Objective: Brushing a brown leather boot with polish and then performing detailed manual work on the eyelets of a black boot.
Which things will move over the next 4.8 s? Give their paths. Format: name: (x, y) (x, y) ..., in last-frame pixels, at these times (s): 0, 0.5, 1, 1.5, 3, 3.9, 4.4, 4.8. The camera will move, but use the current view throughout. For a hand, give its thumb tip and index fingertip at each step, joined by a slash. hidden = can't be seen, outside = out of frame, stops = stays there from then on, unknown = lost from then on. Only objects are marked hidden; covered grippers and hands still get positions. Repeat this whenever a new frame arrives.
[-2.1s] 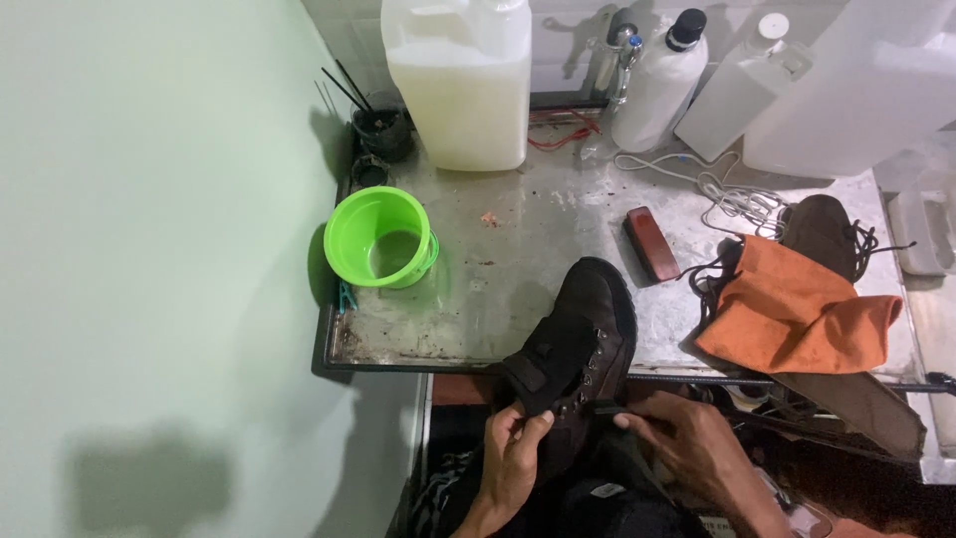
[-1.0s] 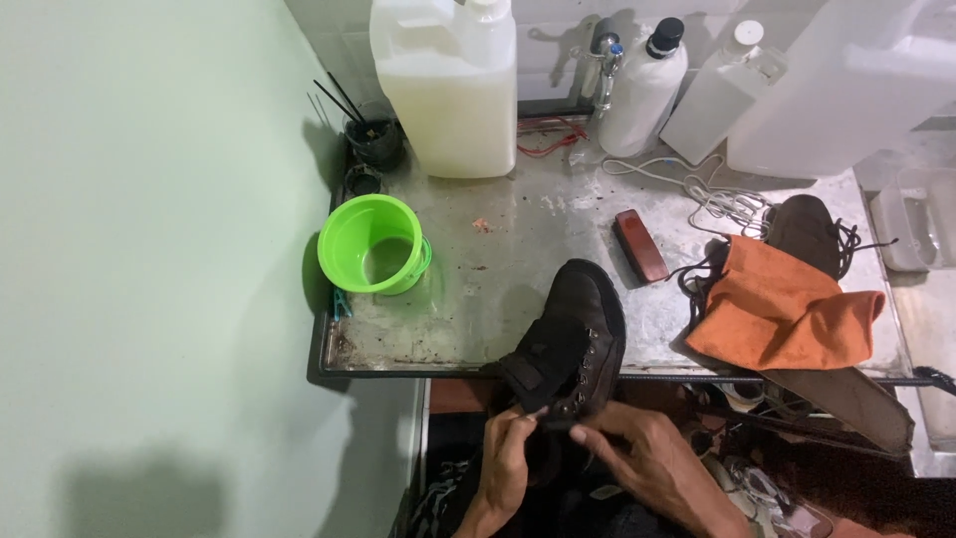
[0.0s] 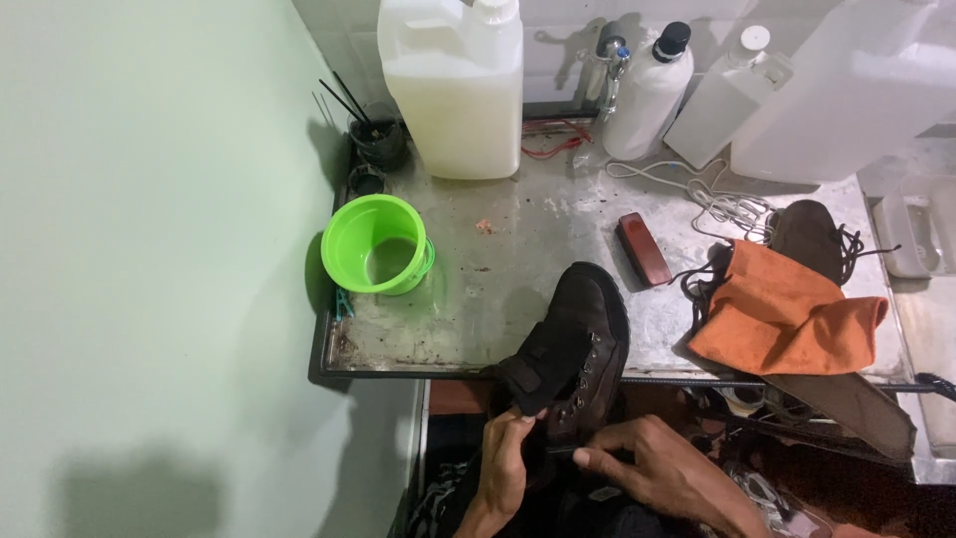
dark brown unlaced leather boot: (568, 360) (570, 359) (576, 346) (569, 358) (585, 366) (581, 363) (585, 367) (608, 364)
small black detailing brush: (565, 450) (606, 421) (611, 381) (621, 370) (604, 398) (613, 396) (603, 416) (651, 381)
left hand: (528, 416)/(543, 429) (579, 402)/(568, 364) (589, 404)/(566, 362) (567, 408)/(557, 376) (593, 423)/(579, 395) (544, 377)/(567, 394) (570, 410)/(593, 370) (625, 369)/(598, 356)
right hand: (574, 447)/(613, 473) (615, 425)/(630, 454) (636, 391)/(629, 402) (634, 384)/(628, 390) (616, 408)/(615, 423) (626, 406)/(663, 430) (609, 426)/(617, 445) (658, 402)/(648, 411)

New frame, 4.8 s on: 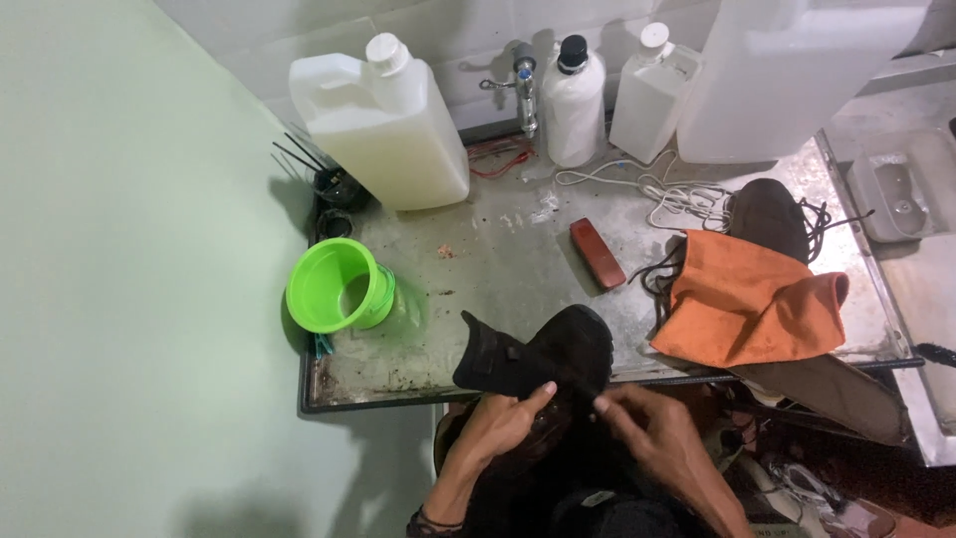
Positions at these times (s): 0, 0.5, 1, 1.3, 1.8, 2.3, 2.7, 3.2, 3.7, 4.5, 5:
small black detailing brush: (586, 392) (570, 395) (569, 388) (569, 402) (584, 409) (576, 397) (567, 392) (570, 404) (575, 395) stops
left hand: (551, 384)/(540, 371) (550, 384)/(542, 379) (552, 384)/(509, 415) (553, 386)/(520, 426) (545, 395)/(532, 426) (554, 404)/(544, 421) (556, 399)/(534, 420) (556, 404)/(547, 410) (553, 403)/(526, 423) (554, 395)/(531, 413) (553, 388)/(539, 414)
right hand: (590, 413)/(587, 422) (583, 415)/(586, 400) (588, 414)/(577, 391) (592, 417)/(580, 395) (574, 416)/(558, 387) (567, 414)/(562, 393) (578, 406)/(574, 396) (585, 415)/(581, 390) (582, 421)/(578, 398) (583, 410)/(584, 412) (580, 411)/(587, 418)

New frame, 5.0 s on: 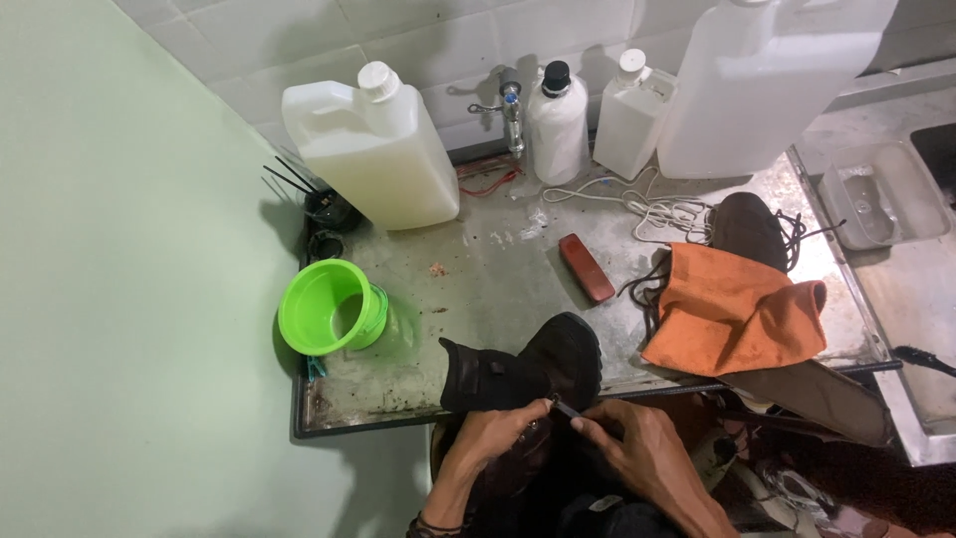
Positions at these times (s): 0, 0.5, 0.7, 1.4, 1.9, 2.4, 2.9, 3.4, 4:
small black detailing brush: (566, 409) (569, 396) (565, 403) (560, 402) (564, 383) (565, 377) (551, 401) (549, 404) (554, 389)
left hand: (549, 402)/(535, 429) (550, 399)/(528, 426) (549, 397)/(520, 409) (546, 390)/(524, 421) (547, 394)/(521, 420) (546, 391)/(516, 413) (533, 377)/(534, 365) stops
right hand: (576, 424)/(583, 431) (583, 415)/(587, 427) (579, 419)/(585, 427) (575, 416)/(571, 403) (578, 403)/(573, 394) (574, 397)/(564, 387) (569, 406)/(563, 391) (566, 418)/(563, 399) (572, 399)/(569, 384)

